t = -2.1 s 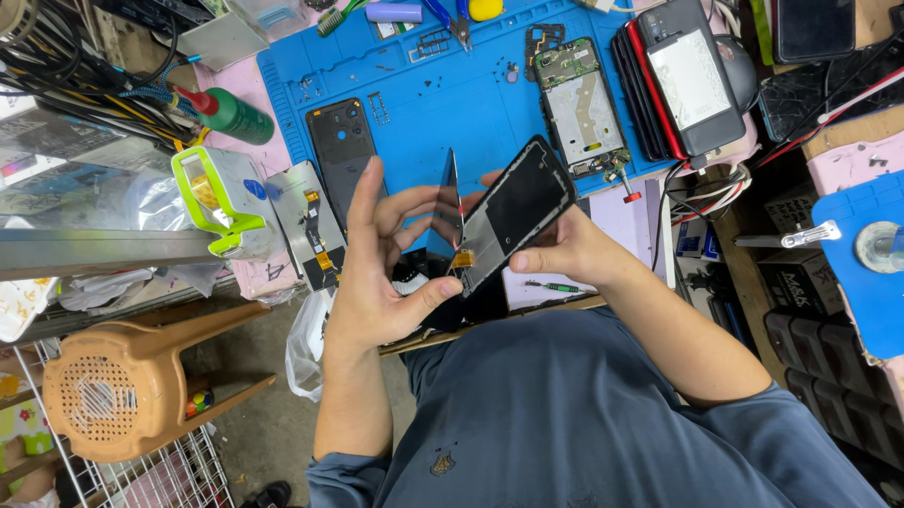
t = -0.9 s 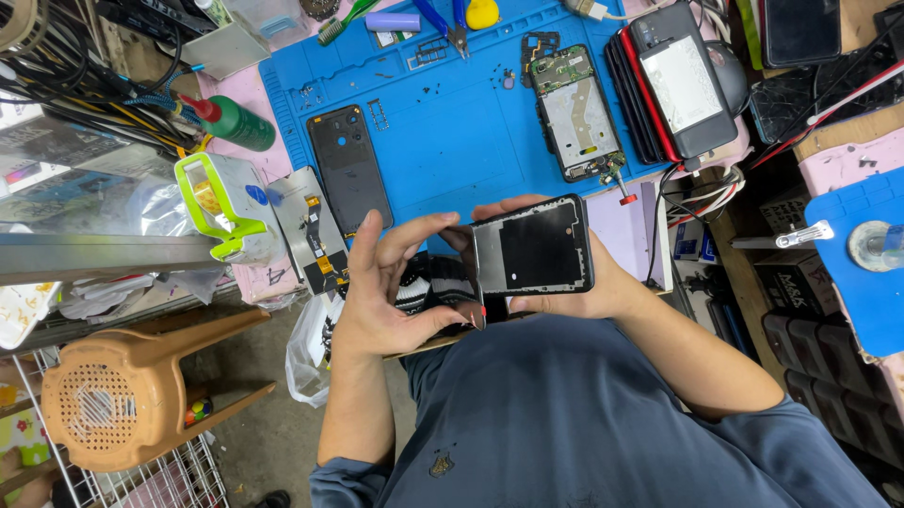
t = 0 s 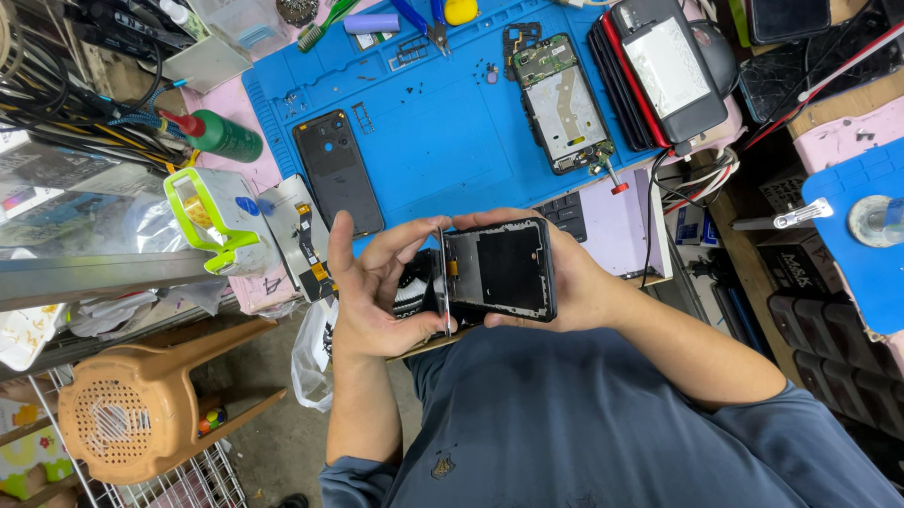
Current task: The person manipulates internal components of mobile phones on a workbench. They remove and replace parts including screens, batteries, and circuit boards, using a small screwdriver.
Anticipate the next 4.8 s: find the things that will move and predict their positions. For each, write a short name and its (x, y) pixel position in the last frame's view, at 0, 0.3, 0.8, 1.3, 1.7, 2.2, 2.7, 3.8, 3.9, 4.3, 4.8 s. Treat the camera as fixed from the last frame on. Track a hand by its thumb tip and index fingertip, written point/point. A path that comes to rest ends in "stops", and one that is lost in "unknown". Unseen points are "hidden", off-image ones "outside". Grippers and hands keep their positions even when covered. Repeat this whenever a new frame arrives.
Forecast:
black phone chassis with green circuit board: (500, 268) (501, 269) (504, 270) (501, 274) (503, 272) (507, 277) (514, 280) (516, 296) (516, 300) (502, 322) (516, 301)
phone display panel with flex cable: (444, 278) (449, 281) (455, 279) (461, 276) (425, 277) (352, 266) (363, 267) (443, 302) (447, 301) (419, 311) (396, 290)
left hand: (453, 331)/(343, 214) (454, 332)/(349, 214) (459, 336)/(359, 212) (466, 329)/(370, 213) (447, 327)/(329, 216) (420, 242)/(365, 193) (433, 237)/(423, 219) (451, 255)/(419, 212) (448, 262)/(418, 212) (442, 255)/(398, 232) (440, 246)/(435, 228)
right hand: (489, 327)/(476, 221) (489, 330)/(474, 222) (486, 329)/(475, 223) (479, 327)/(475, 219) (487, 329)/(486, 218) (491, 330)/(496, 229) (491, 330)/(505, 237) (486, 339)/(503, 250) (487, 340)/(502, 254) (480, 351)/(493, 284) (485, 343)/(508, 255)

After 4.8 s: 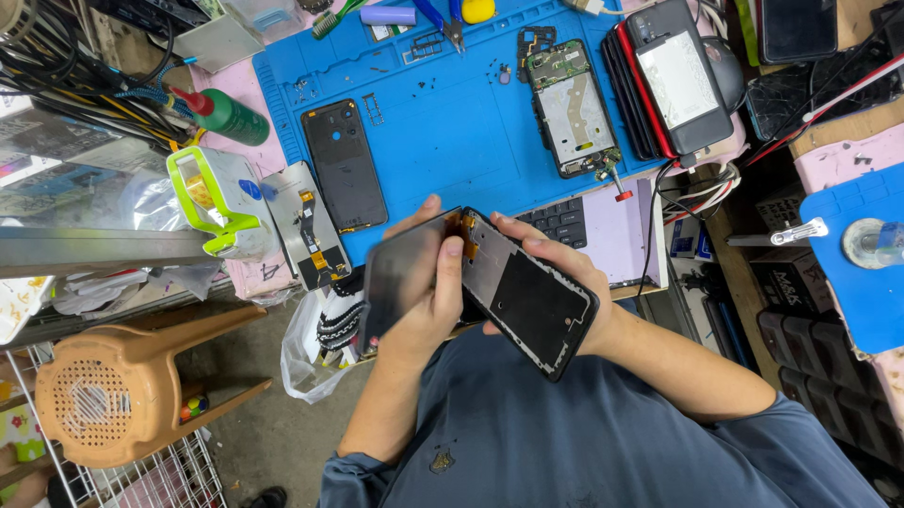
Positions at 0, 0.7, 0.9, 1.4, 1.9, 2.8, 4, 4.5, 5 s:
black phone chassis with green circuit board: (527, 294) (512, 275) (508, 267) (514, 253) (528, 226) (478, 203) (466, 194) (456, 200) (457, 196)
phone display panel with flex cable: (407, 277) (451, 276) (473, 269) (500, 254) (524, 226) hidden hidden hidden hidden
left hand: (453, 235)/(449, 217) (490, 320)/(466, 225) (498, 319)/(475, 228) (499, 304)/(474, 209) (488, 269)/(486, 220) (473, 250)/(472, 204) (474, 246)/(464, 198) (474, 257)/(460, 216) (469, 248)/(455, 206)
right hand: (492, 335)/(523, 246) (493, 329)/(496, 222) (487, 321)/(485, 222) (488, 306)/(493, 213) (502, 282)/(519, 192) (550, 213)/(522, 200) (528, 251)/(517, 249) (524, 249)/(511, 242) (537, 247)/(515, 239)

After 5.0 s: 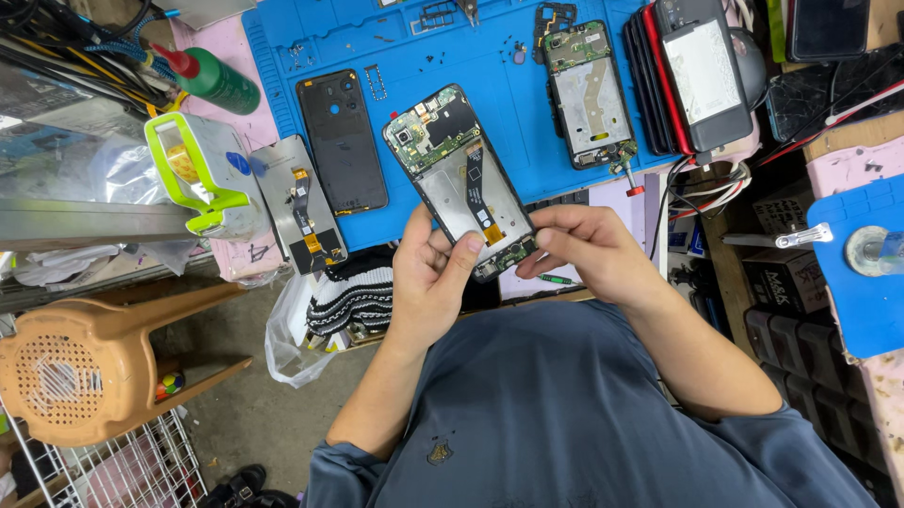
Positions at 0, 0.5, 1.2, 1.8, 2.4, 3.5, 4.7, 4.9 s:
black phone chassis with green circuit board: (462, 182) (462, 180) (465, 191) (457, 193) (461, 200) (467, 216) (513, 239) (516, 242)
left hand: (474, 237)/(460, 192) (483, 241)/(465, 205) (491, 255)/(473, 225) (465, 240)/(449, 197) (468, 250)/(454, 205) (471, 264)/(464, 219) (518, 270)/(502, 240) (521, 273)/(502, 248)
right hand: (543, 238)/(520, 228) (533, 236)/(526, 236) (541, 237)/(531, 239) (540, 264)/(542, 234) (541, 272)/(536, 258) (555, 279)/(540, 270) (550, 214)/(549, 157) (549, 216)/(548, 162)

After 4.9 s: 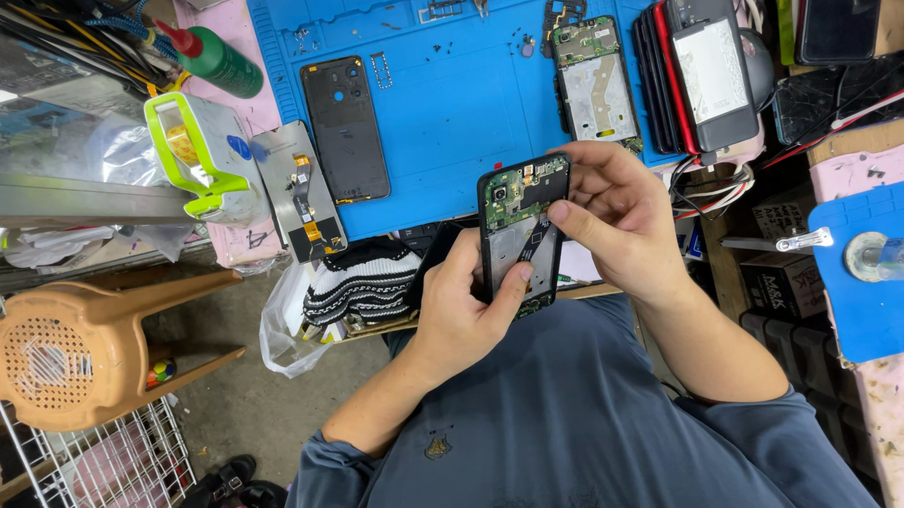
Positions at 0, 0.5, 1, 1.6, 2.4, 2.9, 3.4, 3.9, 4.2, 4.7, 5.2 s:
black phone chassis with green circuit board: (521, 236) (517, 242) (526, 253) (525, 254) (494, 244) (448, 210) (441, 197) (384, 200) (389, 196) (418, 189) (373, 177)
flat silver phone battery: (712, 69) (712, 69) (712, 69) (712, 69) (712, 69) (712, 54) (724, 49) (498, 160) (493, 157) (531, 153) (531, 153)
left hand: (525, 267)/(507, 241) (524, 270)/(504, 249) (534, 285)/(513, 253) (534, 287)/(511, 254) (504, 258)/(486, 203) (455, 206)/(431, 170) (446, 208)/(420, 162) (395, 212)/(353, 174) (399, 204)/(361, 167) (426, 199)/(396, 162) (380, 188)/(334, 149)
right hand: (556, 210)/(557, 155) (543, 214)/(544, 167) (557, 225)/(548, 178) (552, 227)/(543, 184) (533, 232)/(518, 188) (678, 104)/(745, 46) (704, 71)/(731, 39) (479, 190)/(501, 152) (475, 197)/(498, 156) (814, 184)/outside outside

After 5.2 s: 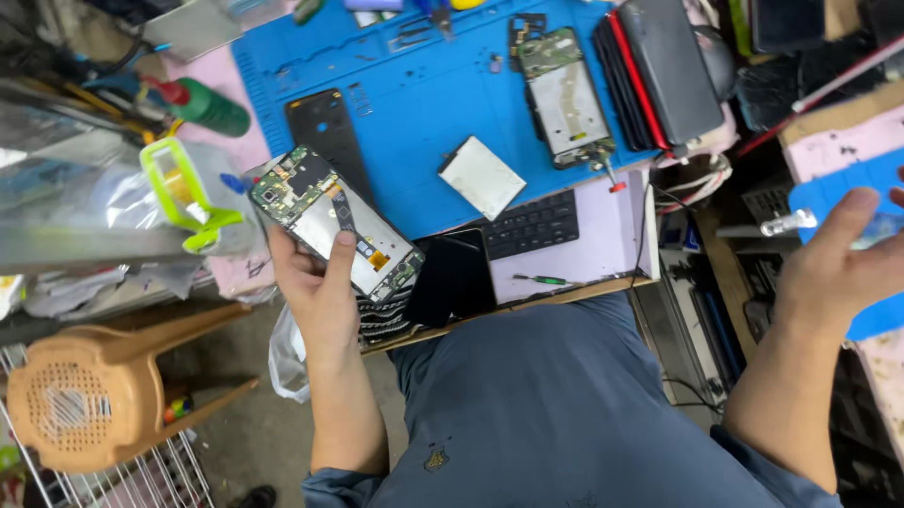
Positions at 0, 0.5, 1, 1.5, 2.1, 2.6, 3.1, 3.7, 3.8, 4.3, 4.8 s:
black phone chassis with green circuit board: (338, 226) (256, 277) (266, 324) (343, 288) (400, 213) (415, 187) (419, 183) (417, 186) (420, 187) (421, 185) (379, 186)
flat silver phone battery: (483, 178) (483, 178) (483, 178) (483, 178) (483, 178) (452, 174) (452, 170) (457, 174) (459, 178) stops
small yellow tool: (468, 3) (468, 3) outside (460, 128) (445, 155) (446, 164) (463, 179) (442, 158) (439, 153) (442, 159) (457, 221)
left hand: (345, 235)/(298, 204) (262, 282)/(217, 260) (275, 324)/(226, 303) (345, 288)/(314, 257) (401, 211)/(377, 179) (415, 186)/(385, 167) (417, 181)/(388, 163) (418, 183)/(389, 166) (417, 183)/(388, 166) (418, 183)/(389, 164) (372, 190)/(345, 170)
right hand: (857, 184)/(900, 173) (515, 222)/(529, 179) outside (481, 139)/(475, 116) (489, 170)/(458, 143) (498, 183)/(459, 155) (514, 193)/(477, 170) (491, 177)/(455, 152) (486, 172)/(452, 145) (483, 170)/(452, 148) (502, 229)/(470, 209)

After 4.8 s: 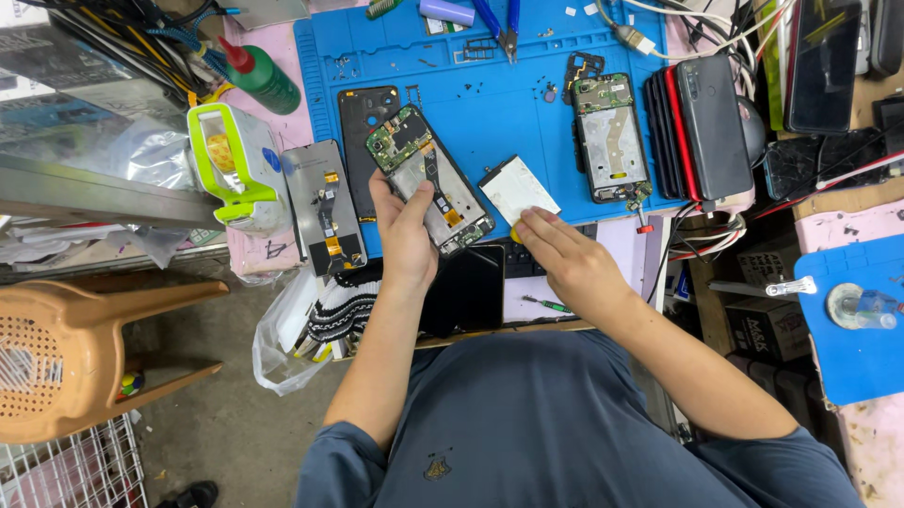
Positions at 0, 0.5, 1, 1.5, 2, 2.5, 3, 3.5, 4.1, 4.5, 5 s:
black phone chassis with green circuit board: (431, 181) (426, 182) (431, 178) (390, 216) (393, 195) (435, 195) (468, 199) (465, 203) (462, 204) (456, 202) (483, 237)
flat silver phone battery: (518, 196) (528, 210) (524, 214) (524, 214) (508, 202) (506, 209) (481, 221) (479, 226) (474, 228) (471, 227) (490, 263)
small yellow tool: (517, 234) (511, 227) (524, 132) (439, 195) hidden hidden hidden hidden hidden hidden (418, 227)
left hand: (424, 184)/(399, 158) (419, 186)/(392, 159) (429, 185)/(401, 155) (396, 226)/(348, 188) (390, 211)/(349, 165) (454, 243)/(401, 170) (479, 248)/(431, 179) (478, 246)/(429, 180) (474, 241)/(436, 184) (470, 241)/(428, 181) (488, 269)/(465, 202)
right hand: (546, 248)/(521, 223) (539, 241)/(516, 217) (532, 142)/(540, 129) (451, 179)/(441, 174) (508, 248)/(511, 195) (530, 214)/(523, 199) (510, 224)/(503, 205) (513, 229)/(511, 209) (502, 238)/(526, 204) (514, 250)/(510, 247) (514, 235)/(514, 226)

